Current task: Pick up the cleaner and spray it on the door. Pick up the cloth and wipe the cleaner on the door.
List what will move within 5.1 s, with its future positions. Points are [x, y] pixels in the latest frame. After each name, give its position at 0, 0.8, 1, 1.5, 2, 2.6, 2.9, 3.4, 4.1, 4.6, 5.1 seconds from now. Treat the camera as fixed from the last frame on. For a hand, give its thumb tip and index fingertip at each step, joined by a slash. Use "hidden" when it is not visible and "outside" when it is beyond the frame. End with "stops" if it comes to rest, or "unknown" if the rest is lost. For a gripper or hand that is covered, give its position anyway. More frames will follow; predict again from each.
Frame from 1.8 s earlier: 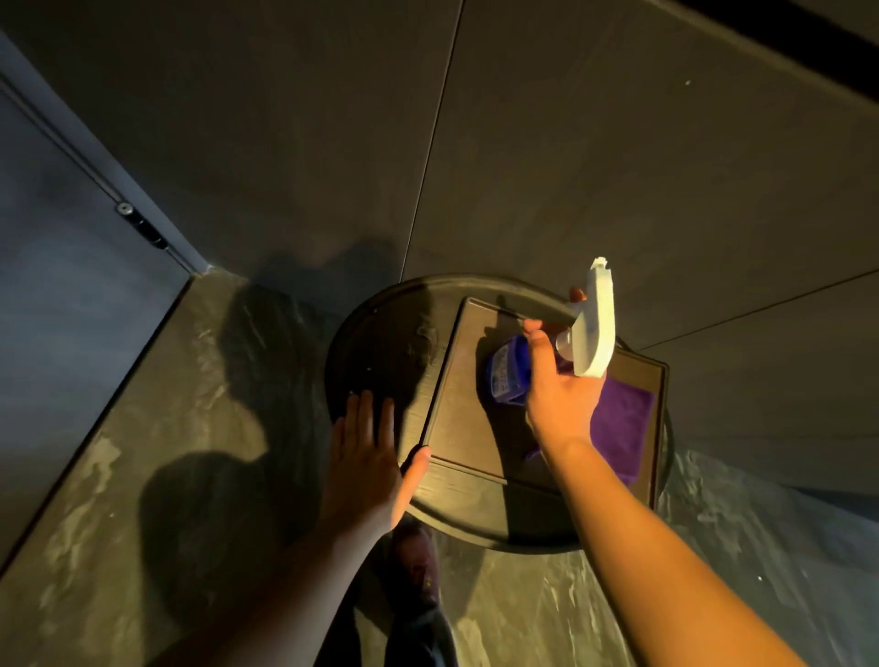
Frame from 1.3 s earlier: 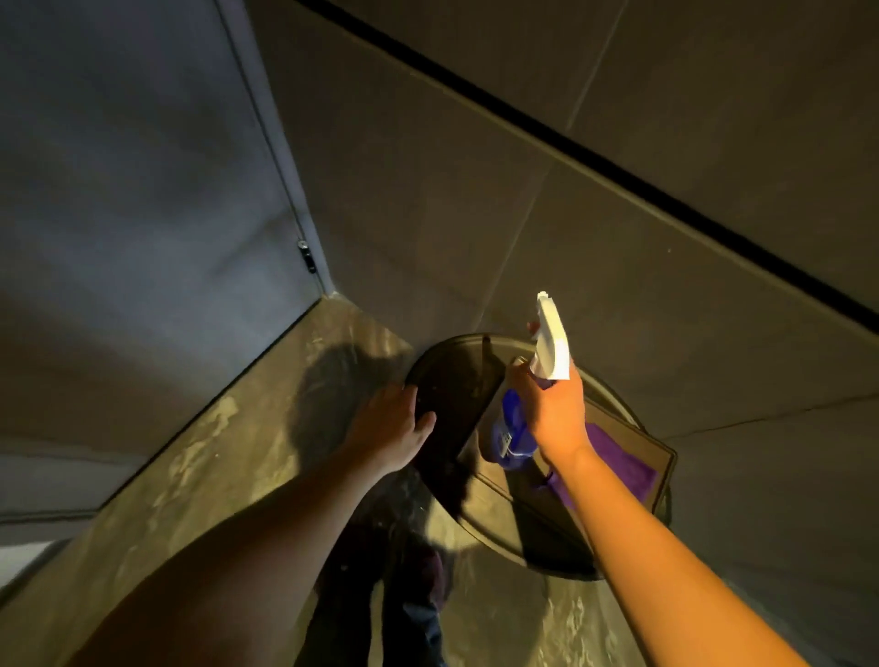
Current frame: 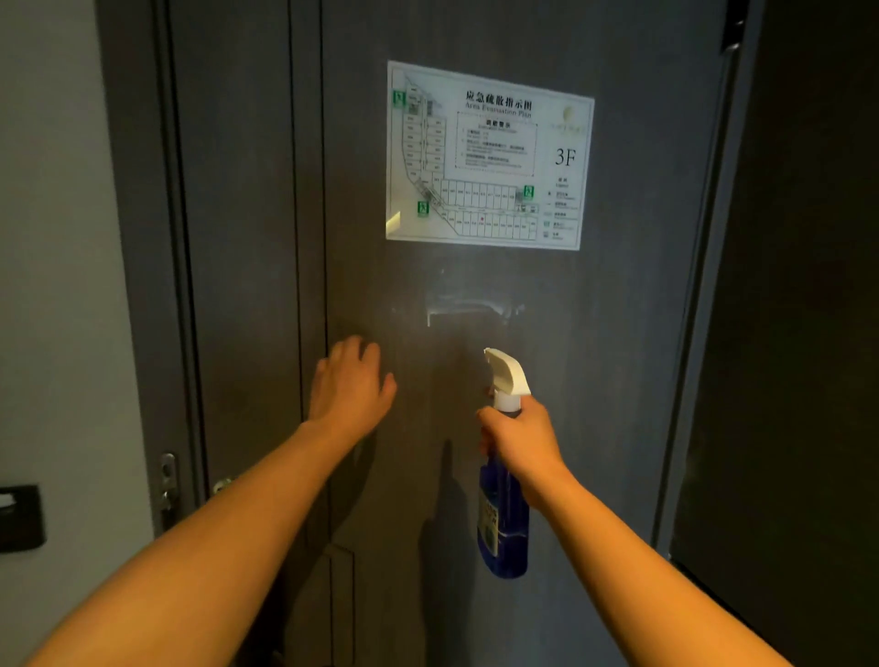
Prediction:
blue spray bottle with white trigger: [504, 470] [493, 416] [515, 416] [517, 419] [531, 472] outside outside outside outside outside outside
left hand: [387, 376]/[369, 360] [389, 340]/[360, 295] [389, 340]/[360, 296] [389, 339]/[361, 295] [390, 360]/[371, 316] [569, 605]/[551, 561] outside outside outside outside outside
right hand: [484, 422]/[486, 417] [480, 368]/[482, 369] [499, 371]/[501, 372] [500, 382]/[502, 387] [516, 423]/[515, 402] [692, 609]/[696, 615] outside outside outside outside unknown

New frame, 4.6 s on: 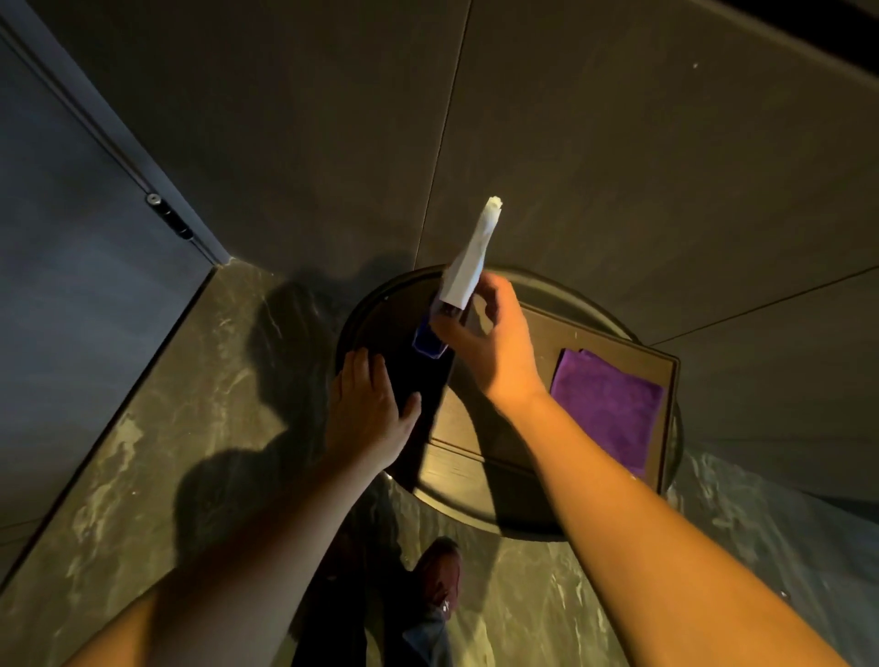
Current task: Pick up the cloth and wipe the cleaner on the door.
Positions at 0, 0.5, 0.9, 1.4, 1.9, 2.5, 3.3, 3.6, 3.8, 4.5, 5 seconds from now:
purple cloth: [607, 408] [607, 408] [613, 419] [634, 432] [786, 506] hidden hidden hidden hidden hidden hidden
left hand: [418, 392]/[375, 353] [534, 403]/[524, 379] [597, 389]/[609, 352] [603, 397]/[590, 390] [588, 427]/[540, 401] unknown
right hand: [438, 323]/[464, 281] [623, 410]/[633, 394] [641, 407]/[649, 388] [662, 414]/[668, 408] [756, 391]/[722, 376] unknown

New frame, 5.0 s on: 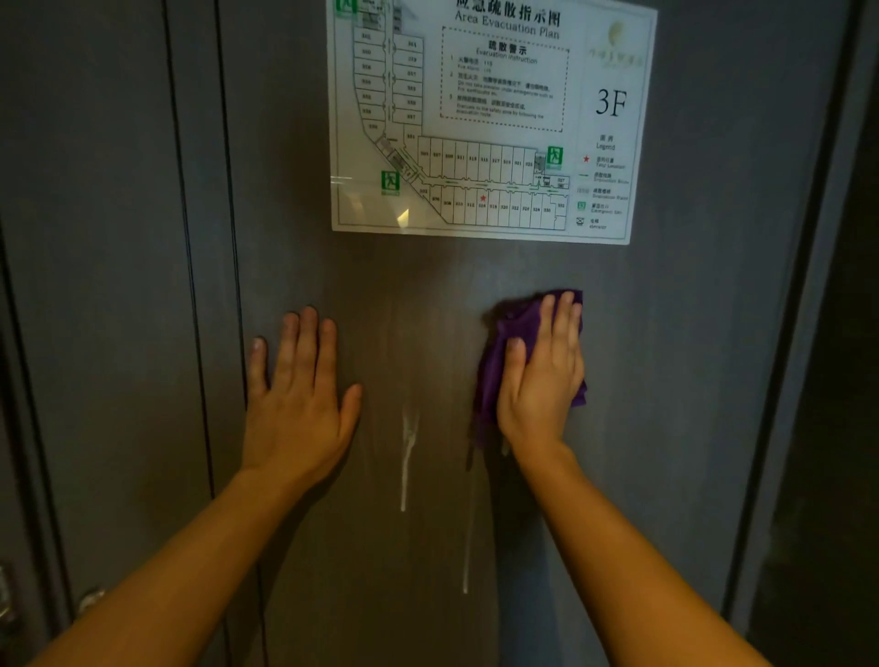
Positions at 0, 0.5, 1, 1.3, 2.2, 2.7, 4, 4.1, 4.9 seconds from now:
purple cloth: [529, 360] [432, 331] [491, 420] [446, 401] [507, 493] [410, 499] [456, 636] [470, 640] [485, 515]
left hand: [354, 379]/[317, 317] [351, 390]/[317, 329] [351, 407]/[320, 347] [346, 434]/[317, 372] [343, 466]/[316, 406] [337, 501]/[307, 449] [348, 590]/[320, 549] [348, 600]/[321, 559] [347, 606]/[320, 561]
right hand: [521, 333]/[555, 295] [393, 327]/[422, 271] [468, 417]/[493, 369] [416, 401]/[447, 347] [491, 490]/[518, 447] [378, 507]/[405, 457] [428, 644]/[443, 601] [446, 647]/[464, 605] [449, 518]/[485, 476]

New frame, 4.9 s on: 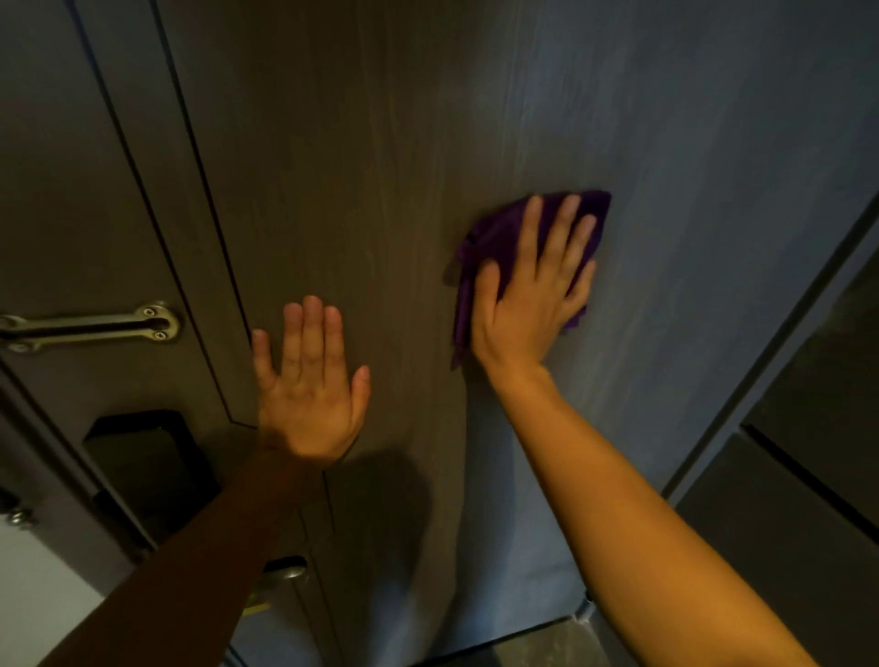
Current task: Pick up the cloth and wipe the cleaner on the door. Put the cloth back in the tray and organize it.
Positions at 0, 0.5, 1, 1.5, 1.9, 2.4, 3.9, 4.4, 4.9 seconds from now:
purple cloth: [529, 264] [489, 390] [592, 575] outside hidden hidden outside stops
left hand: [359, 361]/[322, 306] [352, 377]/[326, 314] [567, 547]/[580, 545] outside unknown
right hand: [485, 264]/[540, 205] [477, 396]/[504, 348] [573, 567]/[609, 508] outside unknown

